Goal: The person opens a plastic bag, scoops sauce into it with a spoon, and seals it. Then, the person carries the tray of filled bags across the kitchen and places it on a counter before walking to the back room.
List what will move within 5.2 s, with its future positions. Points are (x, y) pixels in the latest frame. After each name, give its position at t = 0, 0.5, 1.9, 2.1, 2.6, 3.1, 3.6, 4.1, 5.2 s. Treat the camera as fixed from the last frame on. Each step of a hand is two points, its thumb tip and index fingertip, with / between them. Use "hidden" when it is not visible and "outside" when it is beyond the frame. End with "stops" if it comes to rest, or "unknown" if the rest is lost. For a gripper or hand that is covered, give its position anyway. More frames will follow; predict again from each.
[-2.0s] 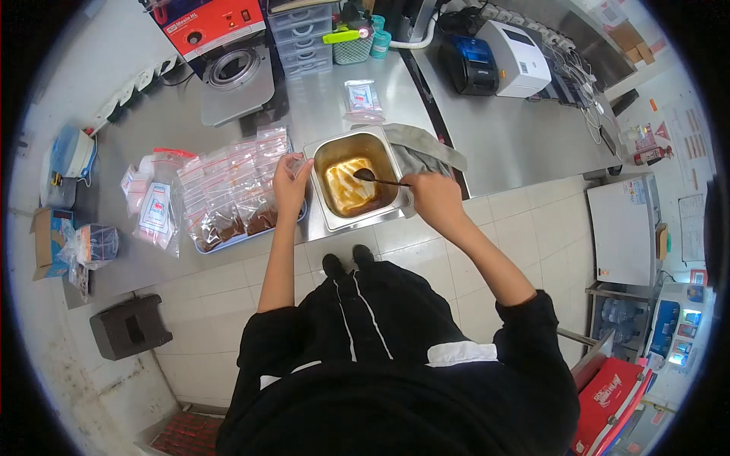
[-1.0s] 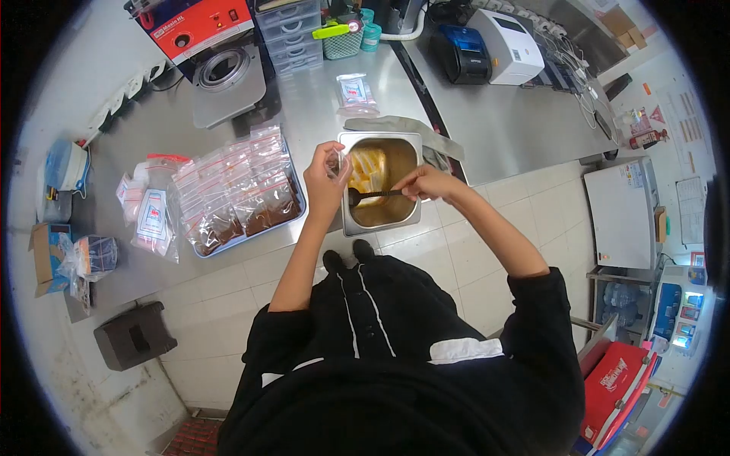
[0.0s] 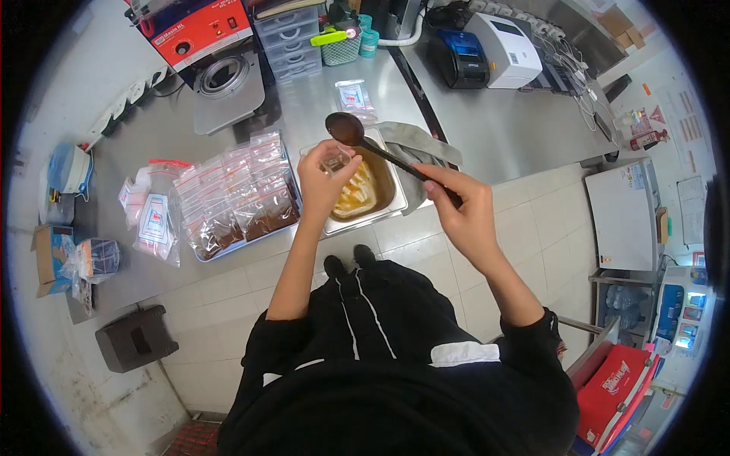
small clear zip bag: (334, 163) (338, 155) (330, 161) (330, 162) (329, 160) (330, 161) (308, 174) (328, 214) (253, 257)
black ladle: (382, 153) (376, 152) (371, 153) (368, 158) (363, 160) (362, 159) (393, 167) hidden (360, 191)
left hand: (358, 159)/(348, 152) (356, 156)/(348, 143) (354, 158)/(338, 144) (353, 161)/(338, 145) (351, 157)/(336, 152) (344, 158)/(335, 148) (318, 155)/(315, 146) (325, 187)/(338, 146) (242, 250)/(243, 245)
right hand: (430, 187)/(419, 166) (446, 196)/(427, 170) (417, 192)/(405, 176) (414, 195)/(402, 179) (428, 197)/(408, 175) (433, 194)/(411, 172) (425, 185)/(420, 172) (334, 186)/(332, 181) (271, 251)/(280, 244)

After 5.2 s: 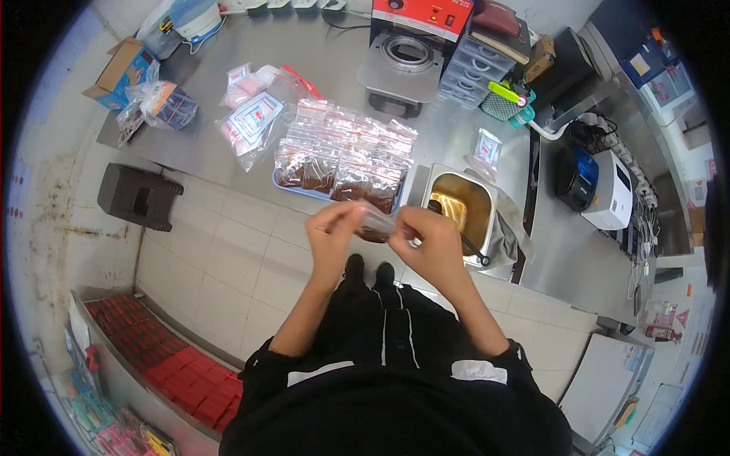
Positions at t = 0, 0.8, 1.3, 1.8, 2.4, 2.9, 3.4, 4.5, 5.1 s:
small clear zip bag: (374, 225) (323, 167) (335, 163) (335, 163) hidden hidden hidden hidden hidden
black ladle: (459, 233) (459, 233) (459, 233) (450, 232) (463, 198) (463, 195) (463, 195) (463, 195) hidden
steel sauce pan: (459, 212) (459, 212) (464, 209) (453, 214) (461, 183) (461, 183) (461, 183) (461, 183) hidden
blue tray of filled sauce bags: (344, 157) (344, 157) (344, 157) (344, 157) (344, 157) (346, 159) (347, 158) (362, 190) (233, 201)
grey cloth: (509, 231) (509, 231) (509, 231) (504, 217) (507, 252) (493, 248) (493, 248) hidden hidden
left hand: (363, 211)/(365, 206) (335, 170)/(327, 147) (416, 231)/(417, 222) (410, 239)/(403, 218) (428, 203)/(420, 185) (310, 179)/(297, 166) (318, 171)/(322, 142) (299, 184)/(293, 174) (155, 237)/(172, 238)
right hand: (395, 231)/(407, 231) (528, 190)/(526, 185) (501, 231)/(492, 237) (504, 229)/(513, 225) (516, 268)/(520, 250) (428, 272)/(429, 261) (346, 166)/(355, 143) (416, 198)/(421, 197) (201, 210)/(212, 199)

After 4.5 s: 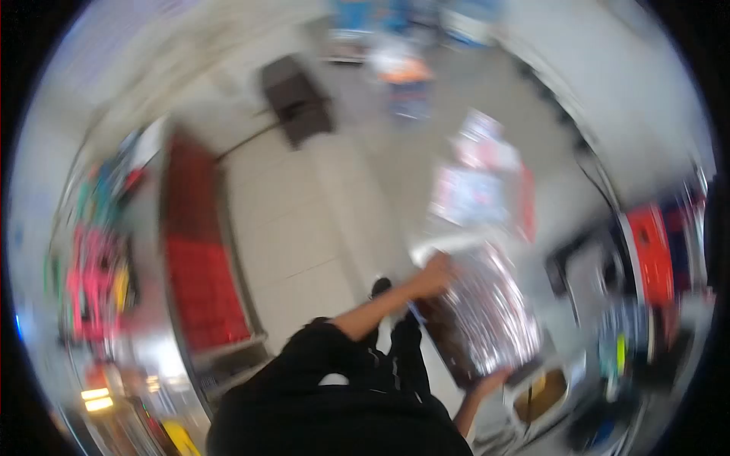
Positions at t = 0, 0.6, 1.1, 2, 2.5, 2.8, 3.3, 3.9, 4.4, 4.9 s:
blue tray of filled sauce bags: (479, 316) (354, 241) (182, 191) (134, 193) (121, 190) (131, 197) (126, 198) (118, 198) (114, 198) (109, 204)
left hand: (453, 283)/(456, 270) (303, 214)/(314, 221) (157, 225)/(169, 227) (124, 204)/(135, 209) (114, 206)/(115, 209) (130, 221)/(130, 226) (113, 231)/(114, 232) stops
right hand: (507, 370)/(508, 366) (364, 229)/(379, 223) (219, 154)/(229, 153) (156, 181)/(158, 184) (151, 188)/(153, 190) (152, 189)/(154, 190) (149, 192)/(151, 193) (143, 193)/(145, 194) (138, 196)/(140, 197) (132, 202)/(132, 204)

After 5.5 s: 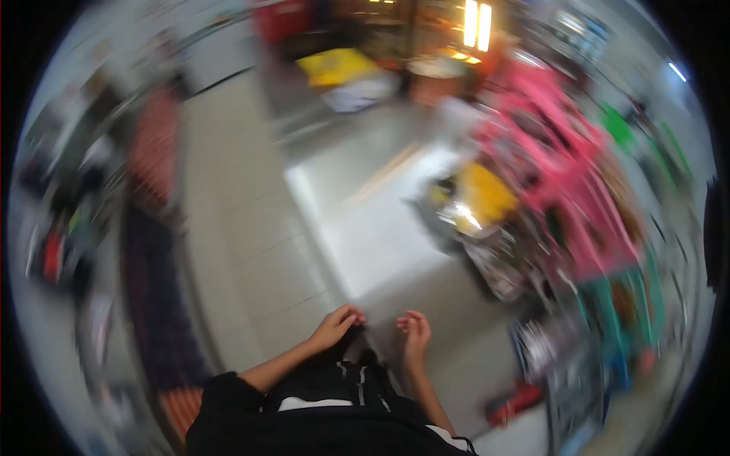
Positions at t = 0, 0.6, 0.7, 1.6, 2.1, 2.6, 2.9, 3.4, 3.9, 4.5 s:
grey cloth: hidden (114, 186) (114, 186) (114, 186) (111, 188) (111, 199) (109, 203) (109, 203) hidden hidden
left hand: (355, 317)/(361, 314) (161, 279)/(164, 274) (145, 271)/(148, 268) (94, 213)/(93, 221) (89, 214)/(89, 222) (108, 188)/(103, 196) (109, 193)/(103, 192) (124, 293)/(117, 298) (224, 368)/(223, 381) (190, 361)/(201, 368)
right hand: (412, 317)/(406, 313) (183, 251)/(181, 254) (167, 238)/(166, 242) (135, 145)/(133, 148) (112, 184)/(109, 178) (111, 183)/(112, 181) (175, 149)/(176, 154) (155, 239)/(159, 243) (163, 424)/(165, 430) outside

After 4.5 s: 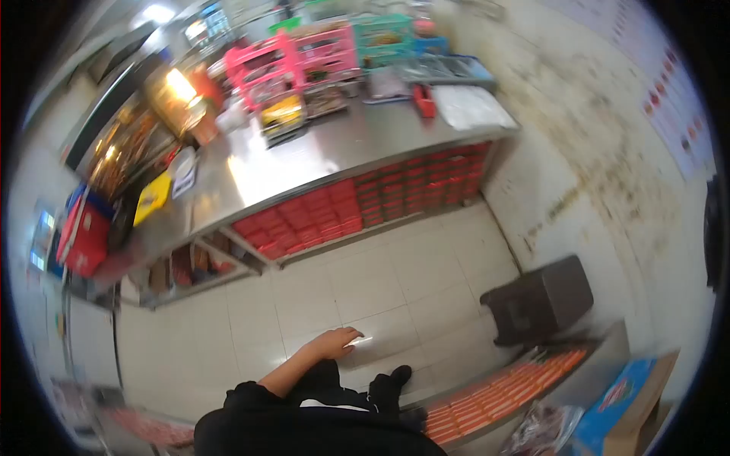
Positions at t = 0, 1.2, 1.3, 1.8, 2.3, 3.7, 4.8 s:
clear packet with dark red contents: (542, 431) (177, 202) (177, 202) hidden hidden hidden hidden
left hand: (352, 348)/(362, 338) (186, 382)/(188, 384) (181, 389)/(186, 391) (128, 369)/(134, 372) (92, 338)/(95, 339) (89, 189)/(92, 189) (149, 107)/(151, 108)
right hand: (560, 424)/(565, 432) (142, 279)/(139, 271) (115, 310)/(113, 312) (89, 323)/(90, 325) (73, 289)/(73, 290) (92, 187)/(93, 188) (149, 108)/(150, 108)

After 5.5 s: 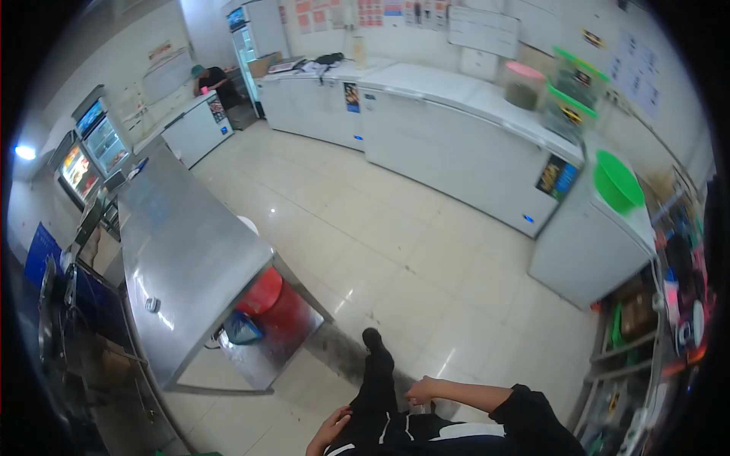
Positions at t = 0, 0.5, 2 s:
left hand: (353, 417)/(352, 408) (336, 176)/(337, 174) (232, 134)/(232, 137)
right hand: (411, 407)/(410, 400) (416, 258)/(415, 257) (251, 102)/(253, 104)

